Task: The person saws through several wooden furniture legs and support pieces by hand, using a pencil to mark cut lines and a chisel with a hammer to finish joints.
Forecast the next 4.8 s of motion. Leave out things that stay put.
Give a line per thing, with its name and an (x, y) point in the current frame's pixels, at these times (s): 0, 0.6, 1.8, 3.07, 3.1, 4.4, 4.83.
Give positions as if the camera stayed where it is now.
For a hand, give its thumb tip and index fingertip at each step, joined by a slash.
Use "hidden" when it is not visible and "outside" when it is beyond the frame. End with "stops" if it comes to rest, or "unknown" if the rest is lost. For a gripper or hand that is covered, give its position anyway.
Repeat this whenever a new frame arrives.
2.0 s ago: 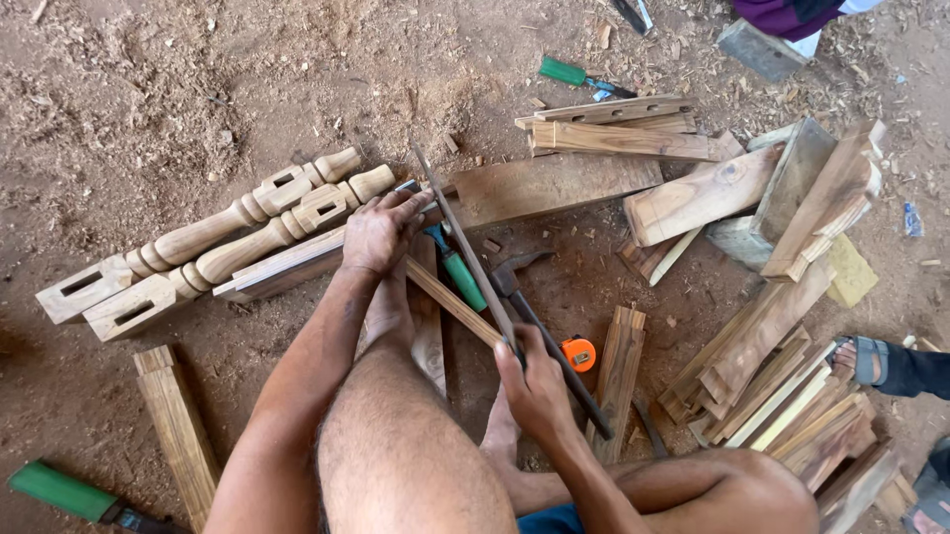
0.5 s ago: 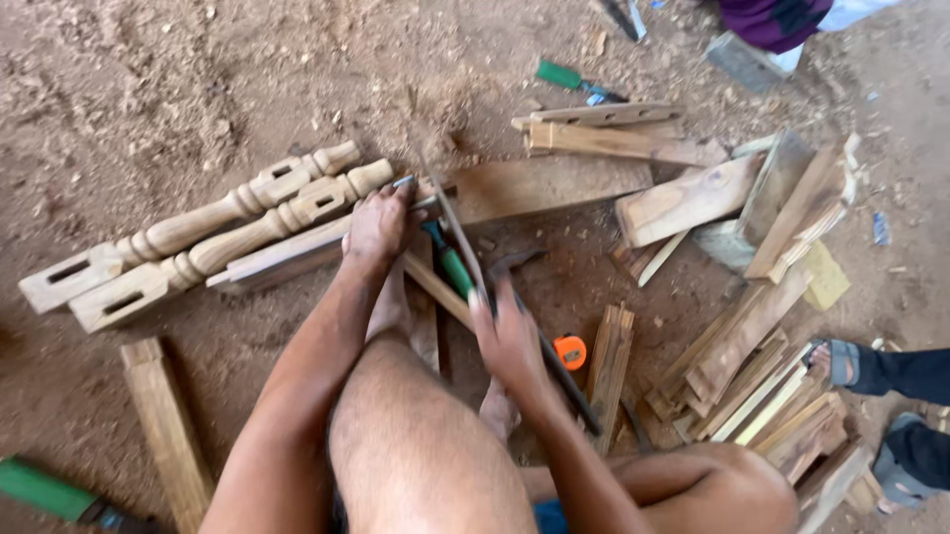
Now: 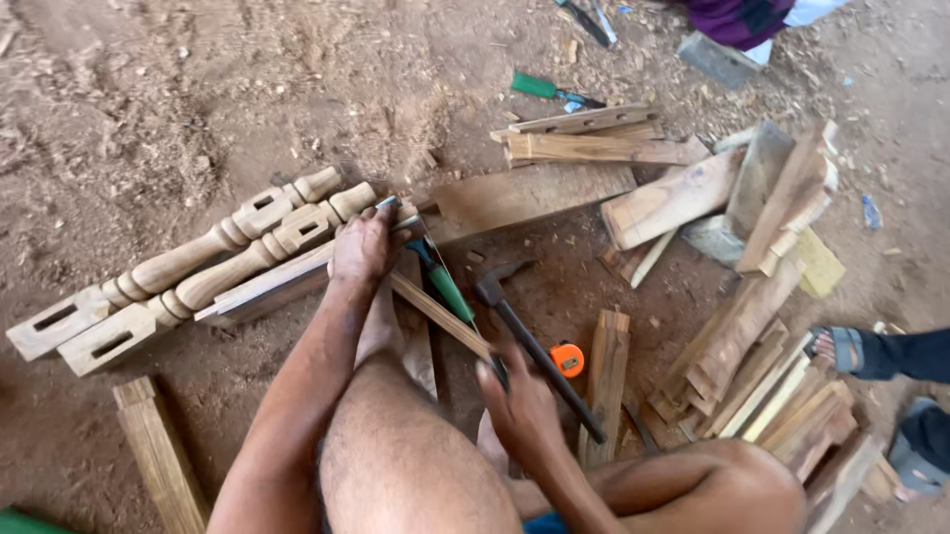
hand saw with blue handle: (457, 297) (452, 294) (520, 300) (467, 289) (465, 289) (480, 266) (477, 260)
wooden rail with tenon ends: (297, 273) (292, 278) (274, 156) (315, 263) (313, 263) (309, 261) (312, 255)
left hand: (404, 231)/(390, 199) (405, 232)/(390, 202) (246, 122)/(234, 102) (250, 277)/(276, 295) (255, 272)/(281, 291) (403, 212)/(406, 189) (402, 212)/(410, 194)
right hand: (481, 356)/(494, 332) (480, 354)/(490, 341) (515, 379)/(519, 370) (495, 379)/(496, 361) (494, 377)/(495, 360) (512, 354)/(518, 337) (516, 348)/(518, 331)

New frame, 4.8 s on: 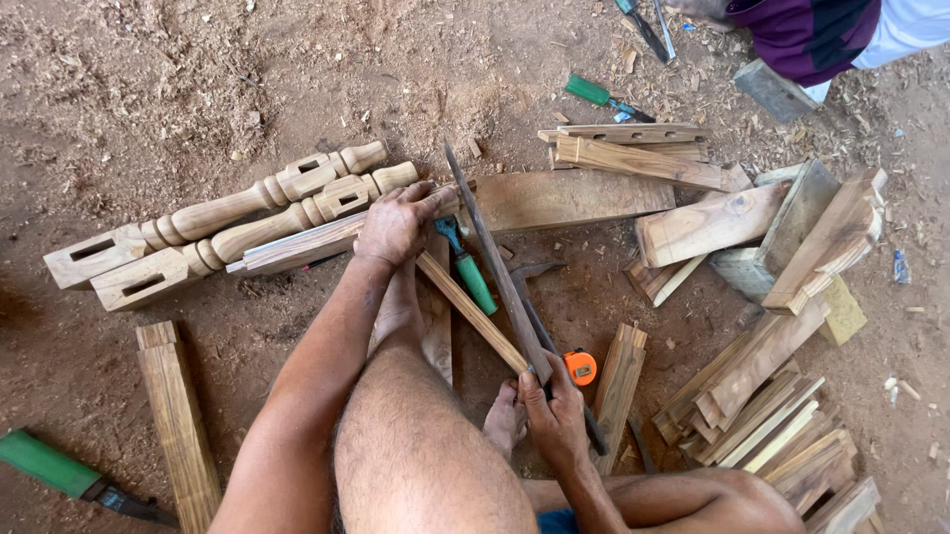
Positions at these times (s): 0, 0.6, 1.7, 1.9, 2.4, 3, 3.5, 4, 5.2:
hand saw with blue handle: (502, 274) (473, 230) (490, 280) (483, 243) (464, 226) (477, 234) (491, 263) (494, 264) (543, 232)
left hand: (433, 211)/(445, 195) (431, 213)/(451, 189) (425, 208)/(444, 186) (422, 208)/(428, 177) (429, 208)/(425, 186) (420, 205)/(429, 176) stops
right hand: (526, 372)/(529, 355) (500, 322)/(510, 308) (509, 359)/(523, 343) (504, 325)/(525, 309) (486, 299)/(505, 280) (498, 320)/(510, 309) (508, 344)/(524, 328) (508, 348)/(532, 329) (553, 318)/(567, 300)

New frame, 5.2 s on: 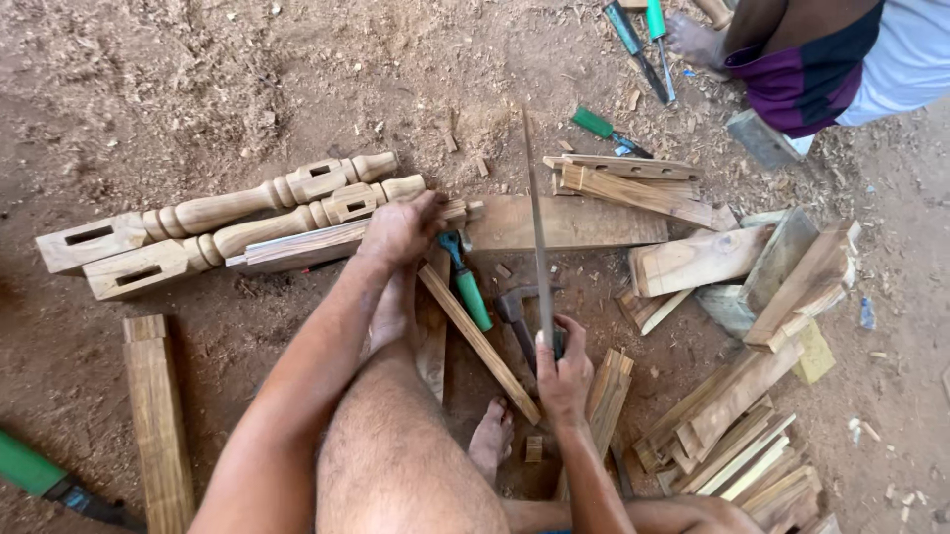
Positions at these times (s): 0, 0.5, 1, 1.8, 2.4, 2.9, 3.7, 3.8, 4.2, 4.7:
hand saw with blue handle: (540, 252) (538, 265) (539, 279) stops
wooden rail with tenon ends: (344, 237) (337, 230) (281, 220) (268, 276) (268, 310) (287, 321) (259, 327) (258, 331) (267, 344) (240, 341)
long narrow wooden stick: (478, 341) (478, 341) (478, 341) (489, 327) (499, 345) (510, 349) stops
flat wooden plank with tenon: (159, 423) (159, 423) (159, 423) (159, 423) (159, 423) (159, 423) (159, 423) (32, 509) (117, 469) (216, 422)
left hand: (435, 224)/(435, 189) (304, 256)/(293, 218) (220, 282)/(198, 241) (202, 349)/(185, 314) (202, 375)/(191, 343) (224, 373)/(219, 336) (118, 424)/(14, 399) (132, 442)/(46, 421) (141, 442)/(91, 420) (211, 411)/(176, 388)
right hand: (544, 336)/(558, 320) (546, 355)/(565, 329) (407, 237)/(383, 230) (331, 277)/(354, 257) (484, 399)/(517, 376) (382, 397)/(404, 356) (372, 334)/(361, 291) (372, 323)/(349, 292) (377, 334)/(371, 307) (381, 338)/(376, 307)

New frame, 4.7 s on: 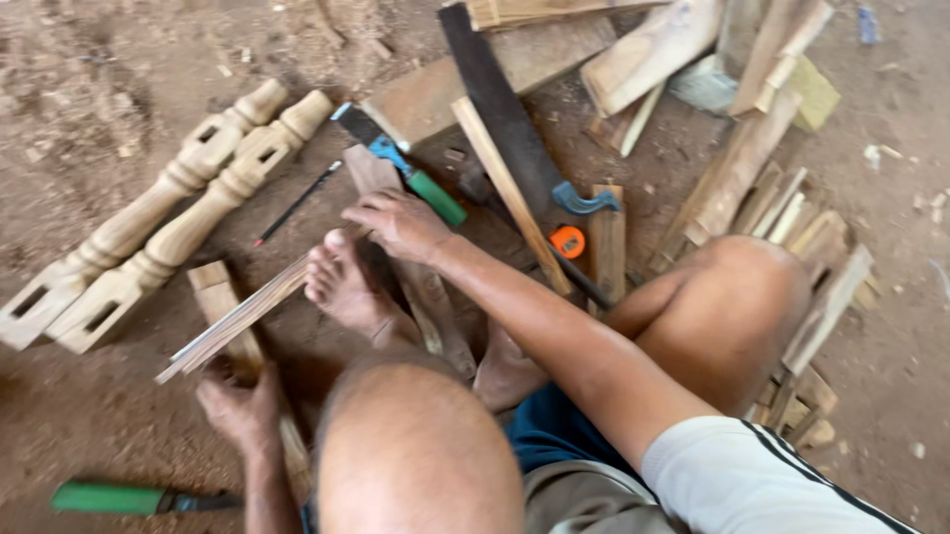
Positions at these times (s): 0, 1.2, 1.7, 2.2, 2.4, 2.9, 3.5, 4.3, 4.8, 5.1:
wooden rail with tenon ends: (260, 304) (209, 291) stops
long narrow wooden stick: (511, 196) (401, 206) (461, 259) stops
flat wooden plank with tenon: (245, 360) (189, 290) stops
large green-handled chisel: (141, 500) (91, 514) (64, 457) (21, 367) outside (328, 102) (382, 146) (403, 162) (389, 163) (395, 179)
adze-style hammer with dark handle: (505, 212) hidden (506, 193) (509, 186) (518, 145) (688, 93) (639, 149) (617, 144) (662, 48) (551, 126)
left hand: (267, 366)/(226, 362) (139, 529)/outside unknown
right hand: (371, 237)/(348, 210) (409, 222)/(415, 210) (509, 196)/(511, 179) (520, 202)/(521, 187) (520, 174)/(527, 171) (734, 60)/(727, 74) (746, 75)/(730, 124) (715, 54)/(699, 121) (588, 88)/(601, 73) (463, 171)/(459, 120)

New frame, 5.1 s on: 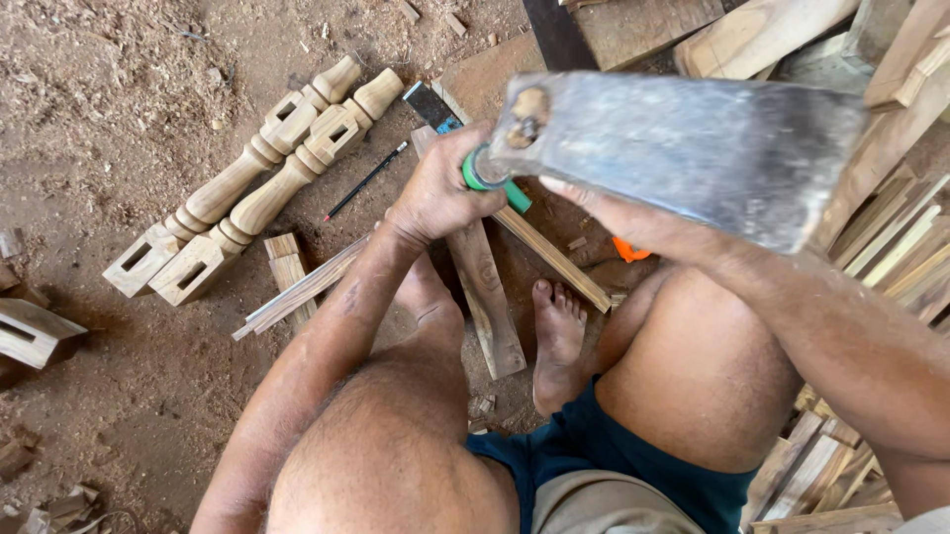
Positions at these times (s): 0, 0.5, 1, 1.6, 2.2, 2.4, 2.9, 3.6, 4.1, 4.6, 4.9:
large green-handled chisel: (478, 169) (454, 167) (469, 173) (444, 177) (452, 182) (443, 141) (456, 115) (488, 149) (494, 158) (455, 161) (465, 175)
adze-style hammer with dark handle: (661, 148) (576, 163) (692, 179) (579, 158) (536, 148) (597, 107) (704, 62) (711, 59) (689, 55) (570, 165) (733, 121)
left hand: (500, 198)/(511, 158) (496, 193)/(504, 136) (486, 202)/(489, 170) (483, 204)/(494, 159) (480, 205)/(496, 159) (476, 175)/(478, 145) (474, 136)/(470, 112) (497, 178)/(503, 148) (499, 185)/(509, 151) (493, 191)/(496, 150) (481, 203)/(490, 168)
right hand: (551, 181)/(552, 127) (534, 188)/(530, 158) (536, 177)/(537, 145) (539, 170)/(538, 162) (538, 172)/(537, 160) (548, 166)/(550, 131) (601, 98)/(633, 110) (615, 98)/(648, 113) (598, 102)/(632, 127) (540, 169)/(536, 134) (541, 174)/(534, 139)

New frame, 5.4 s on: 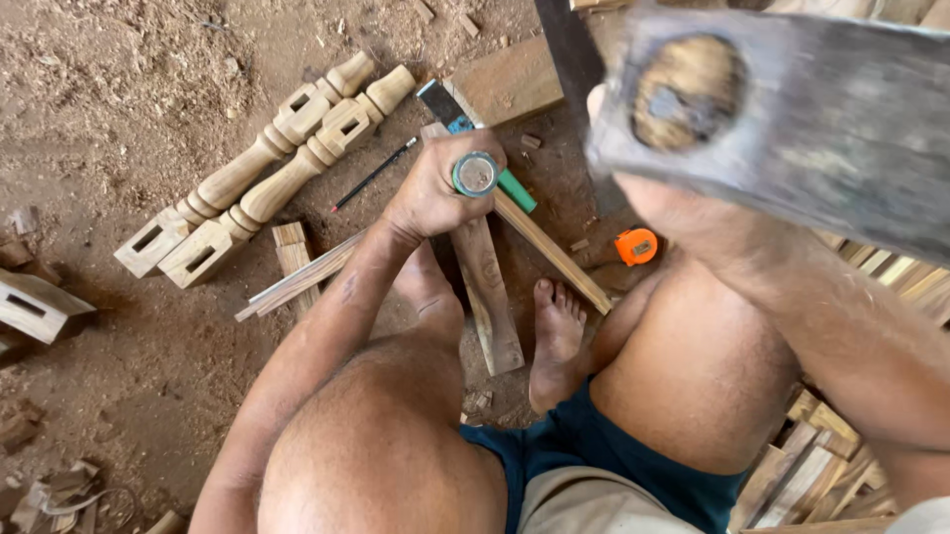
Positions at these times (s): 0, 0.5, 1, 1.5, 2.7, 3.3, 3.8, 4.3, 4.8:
large green-handled chisel: (473, 175) (440, 126) (464, 131) (469, 139) (488, 73) (561, 108) (559, 93) (554, 108) (543, 107)
adze-style hammer with dark handle: (764, 119) (636, 108) (700, 61) (682, 66) (669, 66) (757, 113) (707, 105) (715, 101) (601, 83)
left hand: (488, 197)/(499, 166) (485, 142)/(480, 119) (507, 150)/(484, 140) (505, 159)/(487, 149) (517, 76)/(509, 40) (558, 136)/(569, 99) (556, 123)/(571, 87) (553, 137)/(561, 107) (544, 139)/(564, 109)
right hand: (560, 153)/(560, 120) (546, 151)/(553, 121) (579, 132)/(602, 105) (558, 139)/(574, 107) (599, 121)/(613, 76) (700, 46)/(727, 53) (656, 94)/(673, 85) (664, 73)/(690, 62) (614, 124)/(628, 106)

